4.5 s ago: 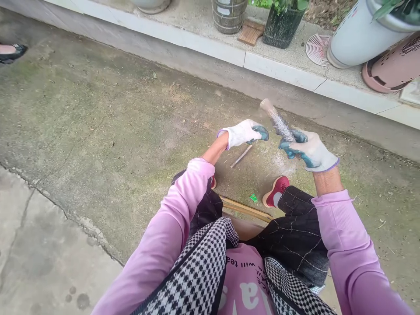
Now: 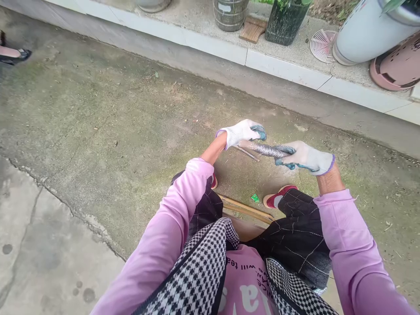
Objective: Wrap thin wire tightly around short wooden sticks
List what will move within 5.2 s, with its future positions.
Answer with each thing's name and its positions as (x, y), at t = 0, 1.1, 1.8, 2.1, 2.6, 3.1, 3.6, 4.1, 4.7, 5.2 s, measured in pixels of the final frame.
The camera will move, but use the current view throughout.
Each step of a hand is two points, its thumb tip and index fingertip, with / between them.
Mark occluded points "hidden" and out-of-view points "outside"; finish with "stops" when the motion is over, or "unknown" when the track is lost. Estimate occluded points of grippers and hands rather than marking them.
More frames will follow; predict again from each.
thick wooden stick wound with wire: (270, 151) (268, 155) (282, 130) (282, 128) (281, 125) (275, 134) (270, 150) (286, 119) (272, 153) (281, 126)
thin wooden stick with some wire: (247, 153) (249, 154) (253, 156) (250, 150) (239, 154) (246, 154) (242, 151) (240, 151) (237, 152) (249, 146)
left hand: (260, 139)/(262, 140) (258, 138)/(261, 140) (262, 145)/(264, 149) (253, 142)/(257, 145) (262, 138)/(264, 141) (258, 147)/(259, 149) (257, 137)/(261, 139) (260, 148)/(267, 149) (252, 142)/(255, 146) (261, 140)/(267, 143)
right hand: (271, 165)/(271, 158) (273, 164)/(273, 158) (282, 142)/(280, 136) unknown

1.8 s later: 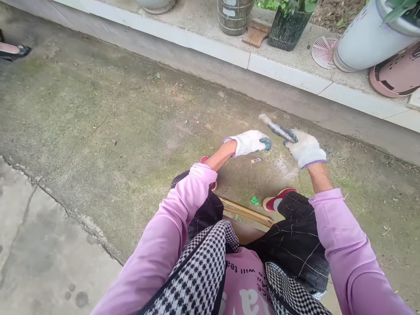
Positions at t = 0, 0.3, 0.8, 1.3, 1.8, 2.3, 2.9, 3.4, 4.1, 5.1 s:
thick wooden stick wound with wire: (283, 133) (284, 132) (284, 128) (276, 137) (272, 153) (288, 123) (273, 156) (283, 130) (271, 161) (266, 133)
thin wooden stick with some wire: (254, 158) (252, 153) (240, 157) (247, 157) (244, 153) (241, 154) (238, 154) (251, 148) hidden hidden
left hand: (264, 148)/(265, 152) (255, 144)/(258, 148) (263, 141)/(266, 144) (260, 150)/(260, 152) (259, 140)/(262, 141) (262, 151)/(268, 152) (254, 144)/(257, 148) (263, 143)/(269, 146) (252, 142)/(254, 146) (277, 121)/(266, 122)

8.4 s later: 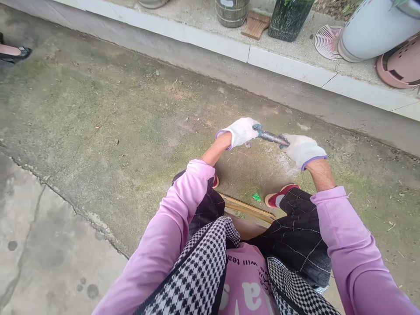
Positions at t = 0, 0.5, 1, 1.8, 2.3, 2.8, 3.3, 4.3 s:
thick wooden stick wound with wire: (274, 138) (278, 137) (289, 117) (335, 95) (370, 96) (343, 95) (330, 101) (311, 108)
thin wooden stick with some wire: (247, 144) (243, 143) (256, 149) (253, 147) (253, 127) (239, 121) (243, 118) (250, 158)
left hand: (259, 136)/(256, 138) (261, 142)/(262, 143) (276, 133)/(269, 135) (285, 140)/(270, 144) (269, 120)/(267, 114) (254, 114)/(247, 103) (255, 102)/(251, 94) (240, 141)/(244, 131)
right hand: (274, 147)/(281, 145) (279, 155)/(279, 148) (276, 140)/(286, 132) (323, 105)/(311, 115) (346, 104)/(341, 121) (322, 109)/(321, 122) unknown

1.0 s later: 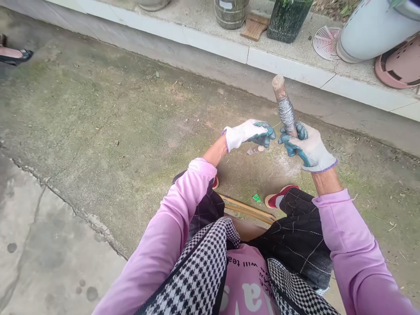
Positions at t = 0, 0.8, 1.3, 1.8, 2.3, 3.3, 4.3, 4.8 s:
thick wooden stick wound with wire: (287, 118) (333, 96) (367, 97) (341, 96) (328, 102) (309, 109) (276, 148) (286, 122)
thin wooden stick with some wire: (255, 150) (253, 148) (252, 128) (239, 122) (243, 119) (249, 159) hidden hidden
left hand: (276, 134)/(268, 136) (284, 140)/(269, 145) (268, 121)/(266, 115) (253, 115)/(246, 105) (254, 103)/(250, 96) (240, 141)/(243, 132) (255, 135)/(254, 137) (268, 140)/(270, 142)
right hand: (275, 141)/(285, 133) (321, 106)/(309, 116) (344, 105)/(339, 122) (320, 110)/(319, 122) unknown

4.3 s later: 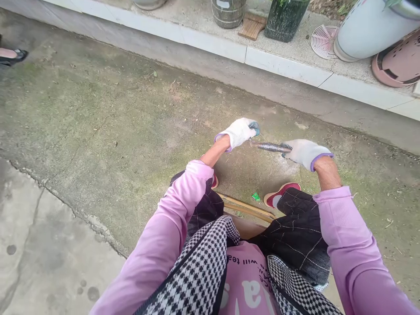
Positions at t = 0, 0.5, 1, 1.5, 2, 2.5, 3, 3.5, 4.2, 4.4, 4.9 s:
thick wooden stick wound with wire: (275, 147) (284, 122) (272, 144) (280, 139) (274, 138) (275, 133) (276, 143) (278, 133) (280, 123) (273, 129) (269, 153)
left hand: (254, 135)/(253, 137) (267, 140)/(268, 141) (254, 132)/(251, 133) (259, 137)/(260, 134) unknown
right hand: (285, 156)/(283, 155) (273, 137)/(280, 134) (280, 154)/(279, 154) (288, 150)/(286, 149) (270, 155)/(272, 148) (280, 143)/(278, 140) (275, 160)/(274, 153) (284, 145)/(282, 143) (273, 138)/(277, 135) (279, 142)/(277, 138) (277, 164)/(276, 162)

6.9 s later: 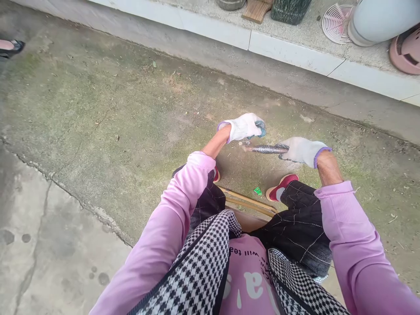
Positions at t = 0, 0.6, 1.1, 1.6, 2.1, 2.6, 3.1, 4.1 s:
thick wooden stick wound with wire: (270, 150) (297, 107) (286, 112) (280, 116) (311, 103) (274, 145) (291, 109) (284, 126)
thin wooden stick with some wire: (244, 143) (252, 145) (248, 140) (255, 147) (253, 148) (253, 146) (254, 144) (247, 142)
left hand: (260, 135)/(257, 136) (277, 119)/(283, 119) (271, 112)/(277, 117) (258, 104)/(263, 101) (272, 135)/(273, 138) (258, 130)/(257, 132) (273, 135)/(276, 135) (270, 129)/(273, 128)
right hand: (282, 158)/(282, 157) (285, 135)/(292, 125) (276, 133)/(282, 125) (264, 138)/(275, 132) (291, 121)/(301, 116) (283, 156)/(285, 153) (277, 132)/(284, 126) (279, 144)/(286, 138)

